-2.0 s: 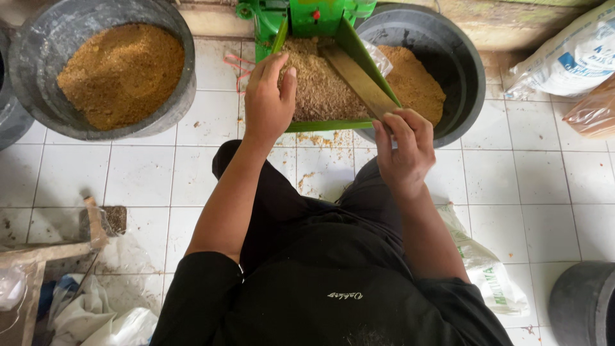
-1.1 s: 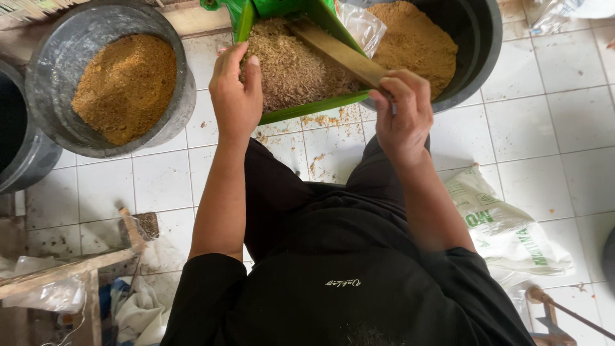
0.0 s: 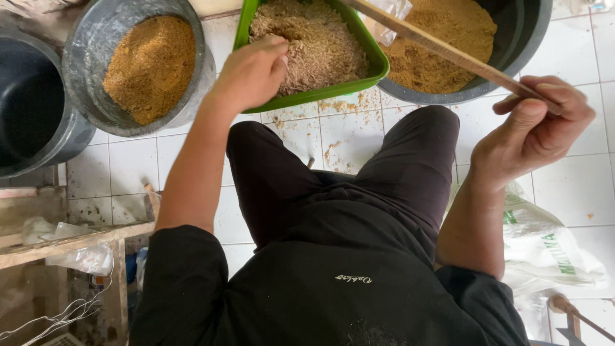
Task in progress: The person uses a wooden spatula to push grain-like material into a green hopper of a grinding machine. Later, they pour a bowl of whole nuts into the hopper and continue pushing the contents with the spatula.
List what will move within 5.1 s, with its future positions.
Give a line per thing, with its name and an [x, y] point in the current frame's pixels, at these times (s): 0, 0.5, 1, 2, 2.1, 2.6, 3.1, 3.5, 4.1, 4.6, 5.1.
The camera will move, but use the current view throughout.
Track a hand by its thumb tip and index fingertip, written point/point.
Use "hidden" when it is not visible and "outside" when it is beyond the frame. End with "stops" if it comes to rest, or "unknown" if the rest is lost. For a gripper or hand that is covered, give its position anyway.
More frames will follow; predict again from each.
wooden spatula: [447, 52] [408, 42] [402, 53] [308, 39] [308, 41] [341, 42] [331, 45] [305, 41] [300, 45] [331, 53] [299, 44]
left hand: [279, 58]/[281, 60] [332, 35]/[330, 24] [316, 72]/[348, 69] [248, 40]/[248, 30] [245, 40]/[244, 29] [244, 44]/[242, 33] [164, 64]/[170, 61] [210, 208]/[192, 201] [238, 236]/[229, 234] [241, 239]/[233, 237] [237, 238]/[231, 238]
right hand: [533, 109]/[542, 93] [495, 96]/[508, 84] [477, 99]/[494, 88] [333, 76]/[341, 67] [335, 82]/[341, 74] [390, 82]/[400, 83] [366, 73]/[376, 71] [348, 73]/[355, 72] [334, 81]/[339, 74] [374, 78]/[384, 77] [332, 70]/[338, 69]

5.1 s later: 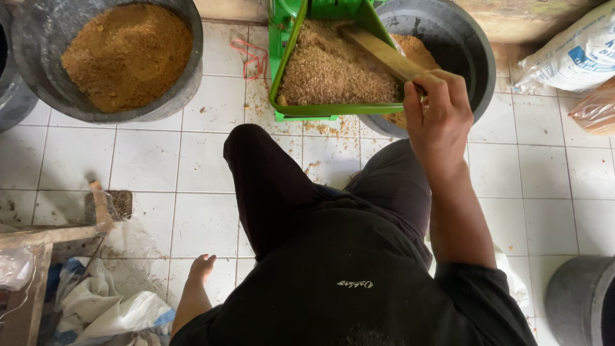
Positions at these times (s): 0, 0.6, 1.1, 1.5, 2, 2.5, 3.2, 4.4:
wooden spatula: [389, 58] [370, 61] [369, 61] [368, 61] [368, 61] [390, 63] [394, 53] [414, 57]
left hand: [221, 246]/[211, 246] [221, 236]/[219, 232] [276, 131]/[275, 121] [291, 100]/[290, 93] [242, 24]/[239, 16] [316, 43]/[318, 38] [295, 50]/[305, 42] [321, 28]/[317, 33]
right hand: [412, 86]/[422, 85] [391, 100]/[395, 94] [376, 81]/[373, 76] [412, 91]/[409, 85] [410, 95]/[413, 93] [426, 96]/[434, 95] [415, 79]/[427, 76] [420, 89]/[433, 84]

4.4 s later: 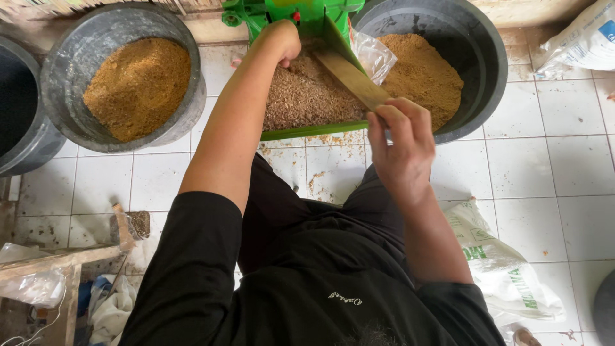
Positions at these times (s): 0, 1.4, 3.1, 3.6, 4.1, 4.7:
wooden spatula: [353, 82] [338, 84] hidden hidden hidden hidden
yellow plastic bowl: hidden hidden [439, 254] [430, 262] [416, 262] [436, 250]
clear plastic bag of nuts: hidden hidden [418, 264] [418, 264] [418, 264] [428, 242]
left hand: [290, 49]/[287, 53] [273, 77]/[273, 65] [277, 94]/[257, 100] [266, 97]/[244, 89] unknown
right hand: [366, 112]/[375, 108] [357, 120]/[364, 113] [452, 288]/[445, 289] [413, 269]/[411, 266] [434, 258]/[434, 259] [450, 264]/[452, 267]

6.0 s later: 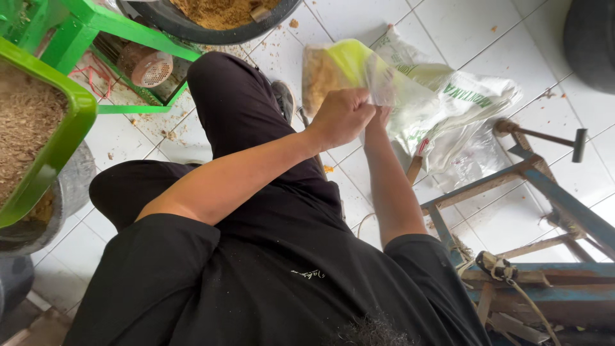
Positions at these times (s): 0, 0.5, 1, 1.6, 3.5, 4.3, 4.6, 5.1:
yellow plastic bowl: [354, 69] [348, 39] [316, 86] [385, 153] outside outside outside outside
clear plastic bag of nuts: [341, 79] [319, 51] [310, 98] [340, 107] hidden hidden hidden hidden
batch of whole nuts: [322, 79] [313, 26] [315, 86] [401, 138] [11, 86] [30, 79] [37, 76] [15, 144]
left hand: [368, 109]/[358, 119] [467, 194]/[450, 191] [406, 96]/[392, 96] [338, 78]/[346, 68] outside outside outside outside
right hand: [368, 89]/[377, 50] [349, 88]/[364, 51] [340, 122]/[346, 91] [409, 182]/[418, 148] outside outside [3, 76]/outside outside

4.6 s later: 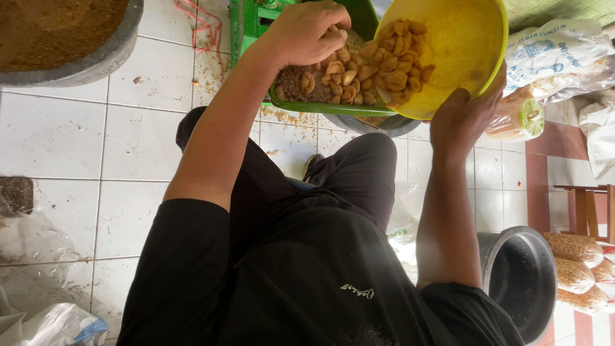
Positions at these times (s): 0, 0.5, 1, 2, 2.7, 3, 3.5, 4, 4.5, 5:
wooden spatula: hidden hidden hidden hidden [404, 116] [389, 113] [415, 108] [388, 73] [362, 33] [377, 46]
yellow plastic bowl: [440, 56] [397, 49] [511, 89] [400, 222] [374, 191] stops
batch of whole nuts: [370, 67] [341, 79] [345, 57] stops
left hand: [341, 35]/[341, 29] [352, 55]/[345, 28] [319, 60]/[328, 42] unknown
right hand: [464, 94]/[497, 58] [428, 79]/[464, 67] [515, 130]/[541, 126] [428, 236]/[444, 227] [407, 133]/[411, 130] [380, 128]/[384, 116] [426, 115]/[427, 119] [411, 86]/[404, 87] [366, 25]/[359, 25] [391, 50]/[388, 56]

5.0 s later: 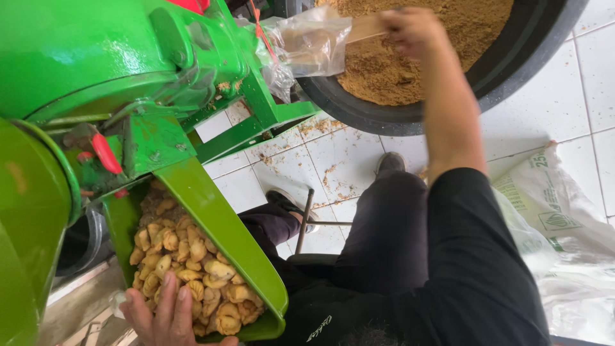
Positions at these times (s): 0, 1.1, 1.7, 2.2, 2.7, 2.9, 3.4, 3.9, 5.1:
wooden spatula: [346, 31] [374, 31] [384, 59] [409, 97] [459, 87] [486, 91] [448, 165] outside outside
batch of whole nuts: [192, 269] [192, 269] [192, 269] [192, 269] [192, 269] [192, 269] [198, 259] [194, 245] [244, 188]
left hand: [228, 336]/[186, 291] [235, 336]/[181, 298] [236, 335]/[181, 297] [235, 336]/[183, 297] [231, 334]/[189, 294] [229, 333]/[189, 298] [185, 325]/[170, 293] [211, 320]/[213, 291] [166, 194]/[183, 167]
right hand: [380, 11]/[382, 22] [419, 15]/[428, 26] [410, 77]/[394, 62] [437, 104]/[434, 102] [476, 94]/[481, 86] [500, 120]/[505, 110] [524, 213]/[530, 197] outside outside

